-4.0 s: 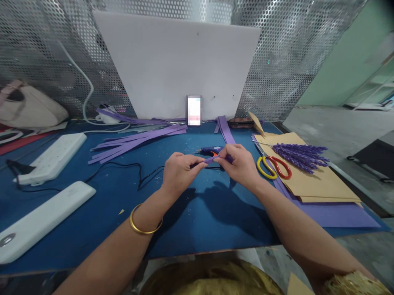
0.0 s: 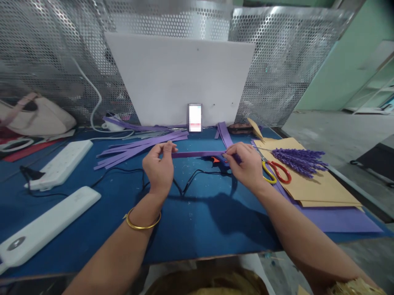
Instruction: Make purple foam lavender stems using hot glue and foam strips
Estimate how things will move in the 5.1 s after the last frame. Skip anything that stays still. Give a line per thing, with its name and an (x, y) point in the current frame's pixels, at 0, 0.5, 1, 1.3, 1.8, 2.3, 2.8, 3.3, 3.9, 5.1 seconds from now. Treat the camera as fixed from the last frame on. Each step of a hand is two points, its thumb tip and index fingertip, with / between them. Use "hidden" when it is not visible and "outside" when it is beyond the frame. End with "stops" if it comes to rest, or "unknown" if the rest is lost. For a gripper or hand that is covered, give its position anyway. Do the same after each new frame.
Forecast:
purple foam strip: (214, 154) (210, 161) (210, 163) (210, 166) (209, 168) (211, 166) (210, 164) (218, 155) (223, 147) (209, 167)
left hand: (171, 142)/(176, 147) (198, 154)/(198, 154) (206, 163)/(206, 165) (207, 165)/(207, 166) (208, 169)/(211, 169) (207, 167)/(209, 168) (204, 164)/(204, 167) (199, 159)/(200, 161) (162, 139)/(168, 159) (207, 165)/(208, 169)
right hand: (226, 153)/(229, 159) (218, 161)/(220, 165) (216, 164)/(218, 169) (215, 166)/(217, 171) (211, 169)/(213, 173) (215, 164)/(218, 169) (218, 161)/(221, 165) (226, 153)/(229, 158) (232, 148)/(235, 152) (212, 166)/(214, 172)

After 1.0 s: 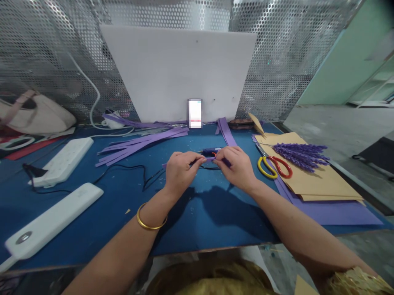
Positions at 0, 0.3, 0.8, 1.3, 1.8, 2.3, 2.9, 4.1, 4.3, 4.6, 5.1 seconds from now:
purple foam strip: (210, 159) (211, 161) (210, 164) (211, 161) (210, 160) (218, 150) (224, 142) (209, 163) (211, 159) (212, 156) (212, 155)
left hand: (206, 158)/(206, 160) (208, 161)/(207, 162) (208, 164)/(211, 164) (207, 162)/(209, 164) (204, 160)/(205, 163) (199, 155)/(201, 157) (162, 135)/(168, 155) (208, 161)/(209, 165) (206, 159)/(207, 163) (204, 158)/(205, 162) (201, 156)/(202, 160)
right hand: (216, 160)/(218, 164) (215, 161)/(217, 166) (211, 164)/(214, 169) (215, 160)/(218, 164) (218, 157)/(221, 161) (226, 149)/(229, 153) (232, 143)/(235, 148) (212, 162)/(214, 168) (216, 158)/(219, 163) (220, 154)/(222, 160) (222, 153)/(224, 157)

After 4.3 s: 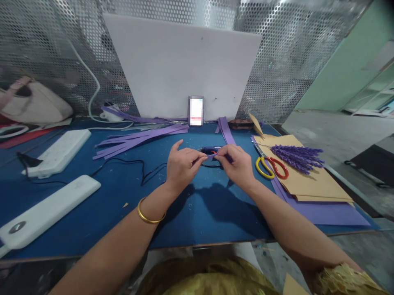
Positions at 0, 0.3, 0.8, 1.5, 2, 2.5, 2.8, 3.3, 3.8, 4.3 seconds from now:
purple foam strip: (211, 157) (212, 154) (212, 153) (222, 143) (225, 136) (206, 144) (215, 141) (205, 157) (206, 161) (212, 156)
left hand: (206, 156)/(206, 160) (205, 155)/(205, 159) (201, 153)/(202, 157) (190, 144)/(189, 147) (172, 133)/(177, 148) (198, 137)/(195, 143) (195, 146)/(194, 152) (198, 155)/(200, 154) (203, 160)/(205, 163) (200, 156)/(200, 162)
right hand: (216, 156)/(218, 161) (220, 153)/(222, 158) (222, 151)/(224, 156) (235, 141)/(237, 146) (233, 139)/(235, 144) (210, 146)/(214, 149) (223, 145)/(221, 150) (212, 158)/(209, 165) (213, 161)/(209, 167) (222, 156)/(220, 158)

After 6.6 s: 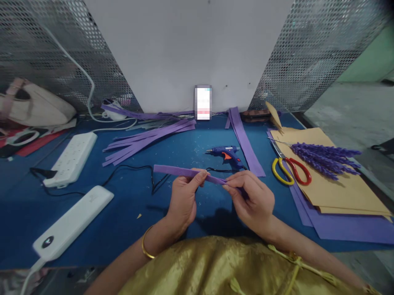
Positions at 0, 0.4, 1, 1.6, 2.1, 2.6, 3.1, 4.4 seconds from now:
purple foam strip: (220, 181) (227, 175) (226, 173) (217, 180) (226, 175) (228, 173) (219, 181) (223, 175)
left hand: (208, 171)/(205, 174) (184, 155)/(182, 161) (207, 165)/(207, 166) (215, 175)/(213, 177) (180, 154)/(179, 158) (169, 151)/(181, 155) (217, 175)/(213, 178) (168, 149)/(180, 150)
right hand: (228, 184)/(228, 189) (238, 177)/(238, 183) (235, 176)/(236, 181) (224, 185)/(225, 189) (234, 178)/(236, 185) (236, 177)/(237, 183) (225, 184)/(227, 190) (232, 179)/(234, 185)

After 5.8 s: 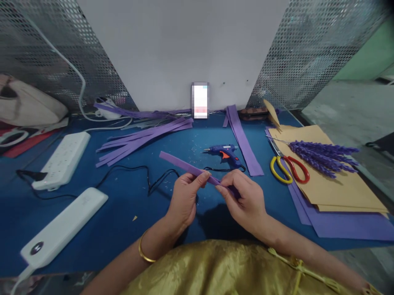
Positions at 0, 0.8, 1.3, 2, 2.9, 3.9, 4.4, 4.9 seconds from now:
purple foam strip: (214, 181) (219, 175) (214, 177) (215, 178) (216, 175) (192, 180) (198, 181) (210, 183)
left hand: (211, 172)/(208, 174) (192, 157)/(195, 156) (208, 170)/(205, 172) (191, 160)/(191, 163) (206, 167)/(200, 169) (195, 153)/(190, 152) (205, 161)/(201, 158) (219, 172)/(215, 171)
right hand: (220, 185)/(223, 191) (228, 180)/(229, 186) (222, 183)/(224, 188) (224, 184)/(225, 190) (220, 182)/(221, 183) (221, 159)/(223, 163) (225, 151)/(226, 142) (219, 154)/(222, 163)

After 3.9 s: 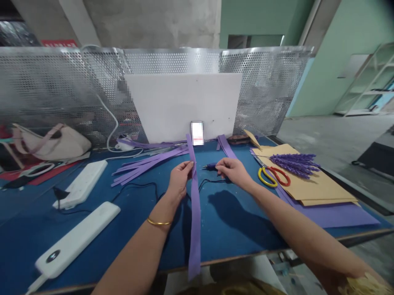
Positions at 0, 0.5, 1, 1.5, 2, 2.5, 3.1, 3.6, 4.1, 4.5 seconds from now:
purple foam strip: (195, 184) (199, 184) (209, 185) (202, 184) (193, 180) hidden hidden (188, 178) stops
blue hot glue gun: (214, 168) (214, 168) (214, 168) (219, 166) (227, 152) (216, 166) (211, 181) stops
left hand: (196, 162)/(192, 163) (203, 165)/(201, 167) (214, 174)/(213, 177) (203, 169)/(201, 169) (192, 164)/(192, 163) unknown
right hand: (216, 166)/(217, 170) (218, 161)/(218, 156) (213, 162)/(217, 169) (219, 168)/(228, 172) (220, 156)/(220, 156) (208, 176)/(208, 176) (206, 185)/(214, 186) (206, 187)/(212, 187) stops

